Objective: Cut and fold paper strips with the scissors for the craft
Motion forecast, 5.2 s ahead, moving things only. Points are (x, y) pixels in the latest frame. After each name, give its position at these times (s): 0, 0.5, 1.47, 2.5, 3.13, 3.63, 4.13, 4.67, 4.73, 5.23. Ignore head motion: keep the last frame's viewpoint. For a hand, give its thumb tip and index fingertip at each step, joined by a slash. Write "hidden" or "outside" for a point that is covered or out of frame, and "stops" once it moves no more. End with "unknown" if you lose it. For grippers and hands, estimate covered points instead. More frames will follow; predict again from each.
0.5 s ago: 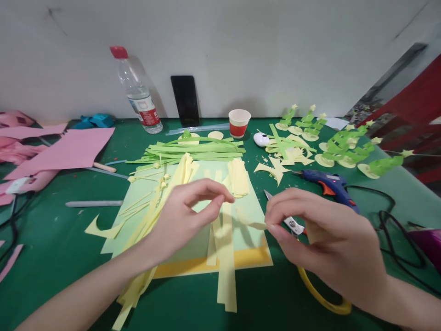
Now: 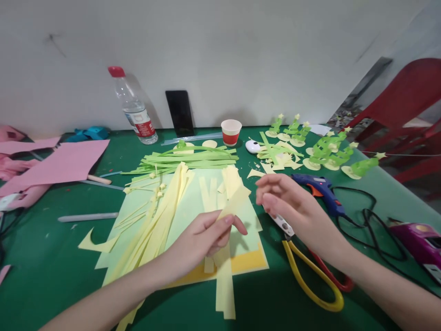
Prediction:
scissors with red and yellow handles: (289, 234) (291, 233) hidden hidden (273, 238) (287, 220) (295, 209) (287, 222) stops
short folded yellow paper strip: (232, 206) (223, 203) (201, 186) (211, 219) (210, 213) (207, 213) (227, 188) (234, 185) stops
long yellow paper strip: (223, 250) (223, 250) (223, 250) (223, 250) (223, 250) (223, 250) (223, 250) (223, 250) (223, 250) (219, 222)
left hand: (238, 214)/(245, 240) (227, 203)/(235, 218) (206, 180)/(214, 197) (221, 201)/(227, 199) (223, 208)/(225, 219) (223, 205)/(225, 215) (241, 172)/(235, 180) (225, 178)/(221, 185) (219, 192)/(221, 196) (211, 220)/(208, 226)
right hand: (262, 199)/(256, 197) (314, 259)/(295, 231) unknown

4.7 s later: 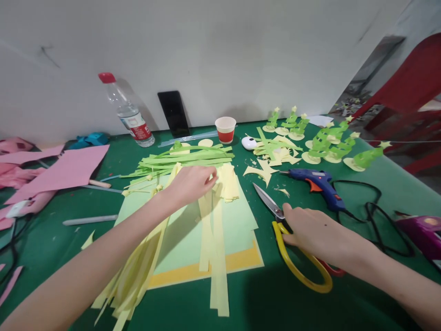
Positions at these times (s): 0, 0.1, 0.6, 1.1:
scissors with red and yellow handles: (283, 219) (282, 218) (282, 220) (277, 257)
long yellow paper strip: (218, 223) (218, 223) (209, 222) (215, 205)
left hand: (217, 178)/(215, 184) (212, 191)/(214, 196) (204, 220)/(201, 226) (225, 205)/(219, 207)
right hand: (287, 232)/(285, 227) (285, 233)/(285, 228) (278, 224)/(284, 220) (223, 232)/(224, 231)

